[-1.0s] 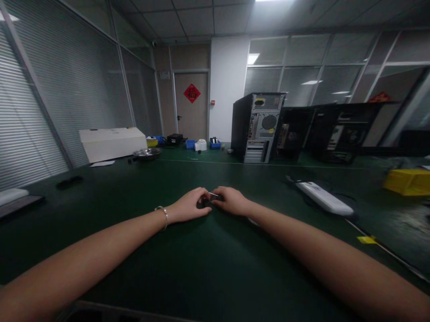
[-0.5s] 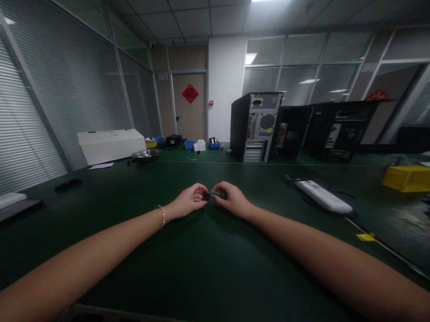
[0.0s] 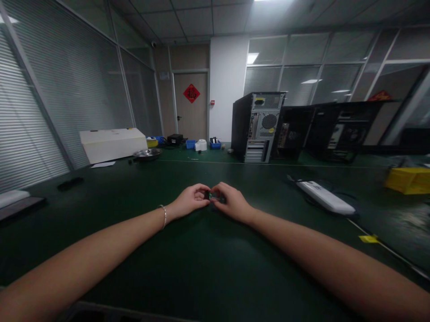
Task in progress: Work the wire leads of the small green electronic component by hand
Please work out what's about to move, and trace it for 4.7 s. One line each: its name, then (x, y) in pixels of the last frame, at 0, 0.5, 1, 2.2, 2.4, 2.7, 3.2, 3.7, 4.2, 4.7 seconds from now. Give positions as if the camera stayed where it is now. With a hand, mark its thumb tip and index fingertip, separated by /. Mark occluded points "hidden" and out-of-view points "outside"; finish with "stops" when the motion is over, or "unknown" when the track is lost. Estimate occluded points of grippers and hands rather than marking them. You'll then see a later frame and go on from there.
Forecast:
left hand: (210, 204)/(212, 193) (211, 203)/(213, 191) (211, 203)/(215, 190) (211, 203)/(213, 195) (211, 202)/(212, 194) (211, 203)/(210, 195) (212, 203)/(215, 195) (207, 195)/(211, 188) stops

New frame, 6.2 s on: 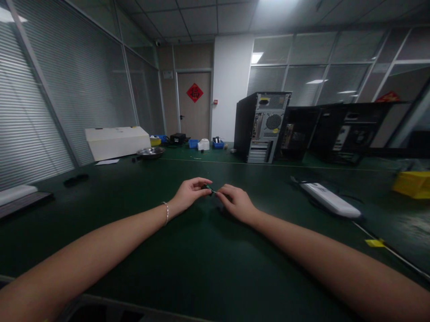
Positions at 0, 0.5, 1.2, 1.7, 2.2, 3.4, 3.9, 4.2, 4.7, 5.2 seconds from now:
small green and black electronic component: (206, 187) (209, 190) (209, 190) (210, 189) hidden (212, 195) stops
thin metal tweezers: (214, 191) (215, 191) (216, 191) (217, 188) (217, 190) (221, 192) (221, 196) (221, 197) (223, 191) (222, 191)
left hand: (211, 193)/(211, 184) (212, 195)/(213, 188) (213, 194)/(213, 187) (211, 190)/(212, 186) (214, 202)/(218, 204) (213, 204)/(217, 191) (214, 203)/(214, 188) (215, 202)/(215, 189) (215, 196)/(217, 188) (215, 200)/(216, 190)
right hand: (219, 195)/(217, 199) (219, 195)/(216, 199) (219, 194)/(216, 197) (220, 192)/(217, 195) (220, 193)/(218, 197) (221, 200)/(216, 182) (220, 199)/(215, 181) (219, 200)/(214, 182) (219, 198)/(216, 179) (218, 198)/(216, 178)

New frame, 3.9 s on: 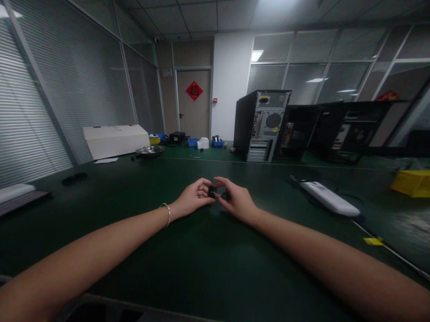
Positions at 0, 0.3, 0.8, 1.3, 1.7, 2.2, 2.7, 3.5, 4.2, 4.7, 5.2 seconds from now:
thin metal tweezers: (221, 195) (221, 196) (223, 190) (222, 190) (223, 187) (225, 186) (223, 186) (222, 183) (217, 191) stops
left hand: (214, 202)/(214, 187) (215, 201)/(214, 188) (215, 195)/(217, 187) (215, 199)/(215, 189) (215, 199)/(219, 187) (214, 200)/(221, 187) (214, 201)/(222, 189) (210, 191)/(215, 184) stops
right hand: (219, 198)/(215, 180) (219, 199)/(214, 181) (219, 197)/(215, 178) (218, 197)/(216, 177) (216, 196)/(219, 183) (215, 196)/(216, 193) (216, 198)/(216, 194) (222, 185)/(219, 188) (219, 194)/(216, 197) stops

